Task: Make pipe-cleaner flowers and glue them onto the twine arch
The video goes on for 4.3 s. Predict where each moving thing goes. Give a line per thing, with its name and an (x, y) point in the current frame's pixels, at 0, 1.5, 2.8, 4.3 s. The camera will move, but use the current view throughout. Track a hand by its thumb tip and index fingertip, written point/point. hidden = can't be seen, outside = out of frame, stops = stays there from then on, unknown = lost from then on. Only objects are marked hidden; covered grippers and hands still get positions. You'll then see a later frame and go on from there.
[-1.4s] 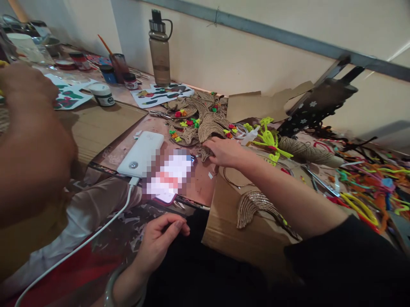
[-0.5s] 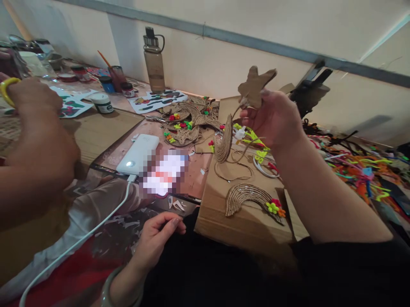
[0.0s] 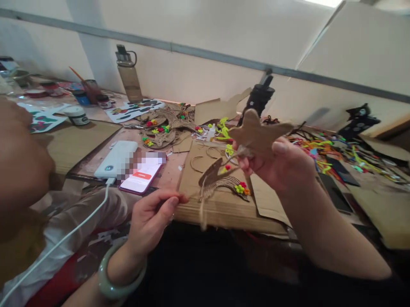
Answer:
twine star ornament with dangling arch: (256, 136) (295, 228) (276, 218) (287, 221)
brown paper sheet: (269, 200) (269, 200) (284, 214) (289, 195)
left hand: (176, 197)/(182, 197) (299, 242)/(293, 241) (274, 223)/(264, 229) (291, 226)/(285, 219)
right hand: (262, 145)/(246, 139) (303, 235)/(299, 235) (330, 239)/(330, 239) (289, 233)/(282, 220)

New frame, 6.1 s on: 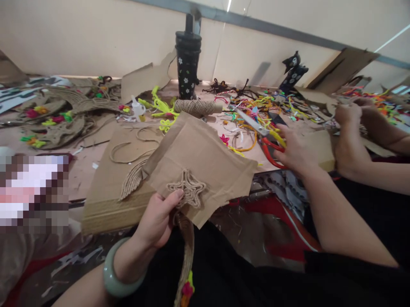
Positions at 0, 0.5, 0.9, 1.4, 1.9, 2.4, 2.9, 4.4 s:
twine star ornament with dangling arch: (186, 188) (188, 185) (191, 186) (198, 190) (200, 189) (201, 191) (208, 197) (211, 225)
brown paper sheet: (199, 162) (196, 157) (198, 155) (207, 159) (209, 159) (209, 156) (218, 164) (234, 194)
scissors with red and yellow handles: (264, 136) (265, 183) (267, 247) (264, 246) (261, 238) (264, 237) (261, 233) (290, 257)
left hand: (185, 187)/(188, 182) (187, 185)/(187, 184) (191, 185)/(190, 180) (197, 191)/(197, 186) (199, 189)/(200, 187) (201, 191)/(200, 190) (207, 198)/(207, 197) (207, 230)/(217, 226)

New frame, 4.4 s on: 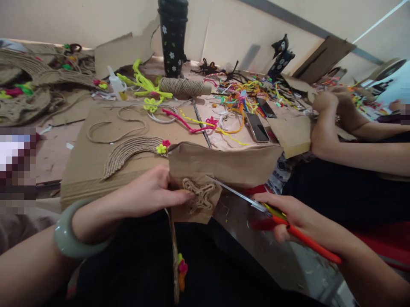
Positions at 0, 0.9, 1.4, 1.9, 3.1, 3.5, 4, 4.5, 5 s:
twine star ornament with dangling arch: (199, 194) (199, 204) (202, 210) (208, 182) (228, 144) (218, 138) (218, 139) (223, 138) (212, 122)
brown paper sheet: (221, 165) (222, 180) (222, 183) (230, 149) (257, 109) (243, 105) (242, 103) (244, 103) (233, 137)
scissors with red and yellow handles: (267, 211) (263, 214) (257, 211) (256, 186) (256, 153) (256, 149) (252, 145) (250, 139) (240, 133)
left hand: (195, 198)/(205, 194) (192, 205)/(189, 190) (195, 210)/(193, 221) (207, 184)/(212, 188) (227, 146)/(233, 143) (217, 138)/(218, 142) (216, 140)/(217, 144) (222, 138)/(219, 142) (210, 122)/(207, 129)
right hand: (265, 238)/(247, 207) (257, 240)/(244, 210) (250, 234)/(239, 202) (250, 205)/(239, 183) (251, 162)/(239, 150) (256, 160)/(242, 150) (250, 156)/(238, 144) (246, 151)/(235, 140) (233, 142)/(231, 136)

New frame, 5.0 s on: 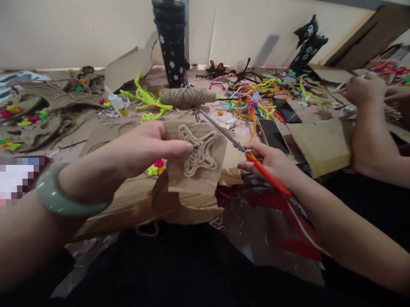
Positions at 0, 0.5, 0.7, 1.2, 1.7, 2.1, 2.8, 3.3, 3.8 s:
twine star ornament with dangling arch: (198, 151) (127, 271) (113, 282) (93, 228) (107, 236) (114, 236) (128, 219) (143, 202) (139, 206)
brown paper sheet: (232, 162) (222, 158) (200, 159) stops
scissors with red and yellow handles: (245, 152) (231, 174) (222, 189) (218, 188) (146, 217) (145, 216) (166, 199) (175, 190) (171, 193)
left hand: (195, 152)/(194, 159) (119, 271)/(142, 248) (103, 283)/(121, 264) (86, 232)/(101, 220) (103, 236)/(119, 218) (111, 239)/(123, 218) (93, 223)/(114, 213) (121, 249)/(127, 251) (47, 263)/(53, 255)
right hand: (236, 164)/(236, 153) (219, 191)/(223, 173) (212, 205)/(219, 188) (203, 200)/(217, 187) (118, 251)/(141, 211) (122, 240)/(130, 211) (140, 218)/(154, 193) (146, 208)/(163, 187) (144, 211)/(162, 189)

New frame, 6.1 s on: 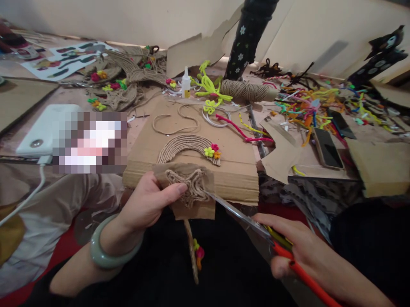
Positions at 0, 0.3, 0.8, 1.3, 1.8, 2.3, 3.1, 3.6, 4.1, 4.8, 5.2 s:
twine star ornament with dangling arch: (189, 186) (192, 185) (191, 187) (193, 188) (194, 187) (198, 187) (199, 188) (200, 191) (194, 181) (200, 183) (204, 188)
left hand: (189, 184)/(195, 172) (189, 185)/(197, 175) (191, 185)/(195, 175) (192, 185)/(196, 173) (195, 184)/(198, 173) (199, 185)/(202, 176) (201, 185)/(202, 179) (198, 188)/(200, 182) (194, 177)/(194, 168) (198, 177)/(197, 172) (203, 184)/(205, 180)
right hand: (265, 258)/(255, 240) (265, 256)/(260, 246) (271, 257)/(259, 244) (282, 260)/(257, 239) (274, 259)/(261, 242) (268, 254)/(256, 237) (257, 261)/(249, 235) (263, 264)/(253, 242) (262, 266)/(248, 231) (264, 265)/(255, 236) (266, 266)/(256, 238)

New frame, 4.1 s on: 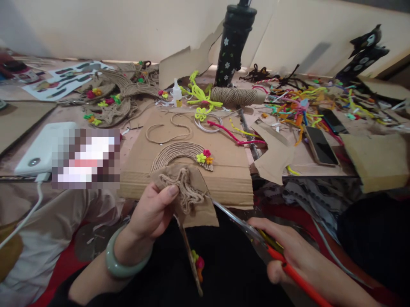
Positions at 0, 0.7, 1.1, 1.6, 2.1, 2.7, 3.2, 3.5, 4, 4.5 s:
twine star ornament with dangling arch: (183, 189) (189, 191) (193, 196) (194, 194) (203, 198) (208, 194) (209, 194) (210, 191) (210, 189) (214, 192)
scissors with red and yellow handles: (262, 241) (265, 239) (267, 241) (266, 240) (266, 241) (267, 237) (257, 239) (255, 239) (251, 242) (247, 244)
left hand: (181, 185)/(184, 177) (186, 185)/(188, 180) (191, 192)/(195, 187) (192, 187)/(196, 182) (202, 192)/(203, 190) (208, 190)/(209, 183) (207, 188)/(209, 182) (208, 185)/(209, 175) (207, 183)/(209, 172) (213, 187)/(215, 178)
right hand: (257, 272)/(243, 236) (258, 271)/(251, 241) (261, 272)/(252, 243) (257, 266)/(251, 236) (257, 266)/(249, 237) (257, 260)/(246, 231) (244, 257)/(244, 239) (239, 258)/(239, 234) (245, 262)/(236, 237) (240, 258)/(231, 239)

